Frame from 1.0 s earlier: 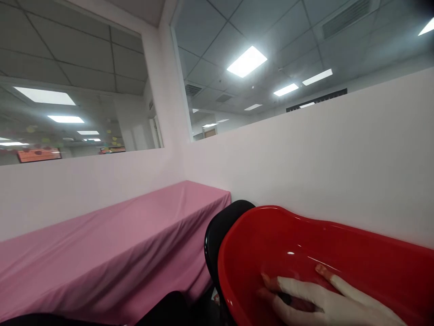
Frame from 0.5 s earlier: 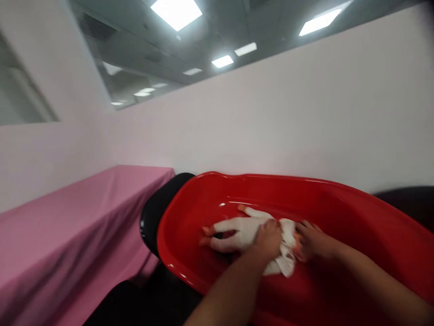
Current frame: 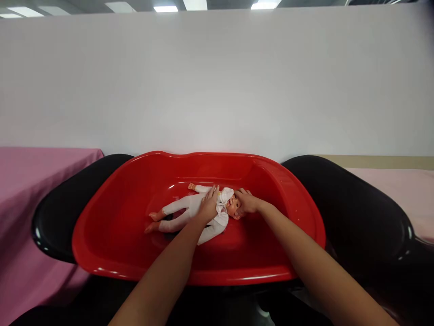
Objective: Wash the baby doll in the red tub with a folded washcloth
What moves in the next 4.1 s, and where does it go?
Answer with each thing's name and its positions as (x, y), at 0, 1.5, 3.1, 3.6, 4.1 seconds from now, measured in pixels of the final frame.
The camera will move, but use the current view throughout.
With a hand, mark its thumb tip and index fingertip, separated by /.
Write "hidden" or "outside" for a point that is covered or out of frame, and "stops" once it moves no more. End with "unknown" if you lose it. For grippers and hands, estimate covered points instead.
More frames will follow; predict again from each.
white patterned washcloth: (222, 203) (229, 211) (218, 197) (176, 192) (208, 198)
left hand: (223, 207)/(220, 188) (237, 210)/(237, 191) (219, 200)/(225, 194) (182, 195)/(183, 191) (216, 203)/(224, 196)

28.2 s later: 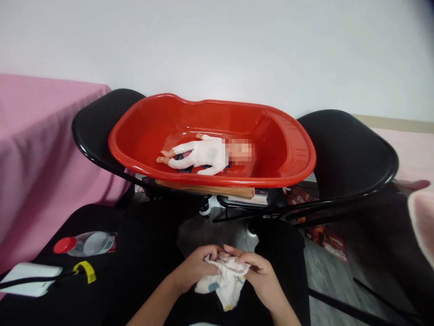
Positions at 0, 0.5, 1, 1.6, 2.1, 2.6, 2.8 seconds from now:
white patterned washcloth: (224, 278) (214, 258) (231, 267) (236, 291) (221, 269) (235, 268) (244, 281)
right hand: (235, 267)/(235, 265) (230, 255)/(234, 260) (237, 264)/(236, 262) (238, 288)/(233, 291) (232, 269)/(236, 279) (244, 261)/(247, 265) (249, 253)/(247, 257)

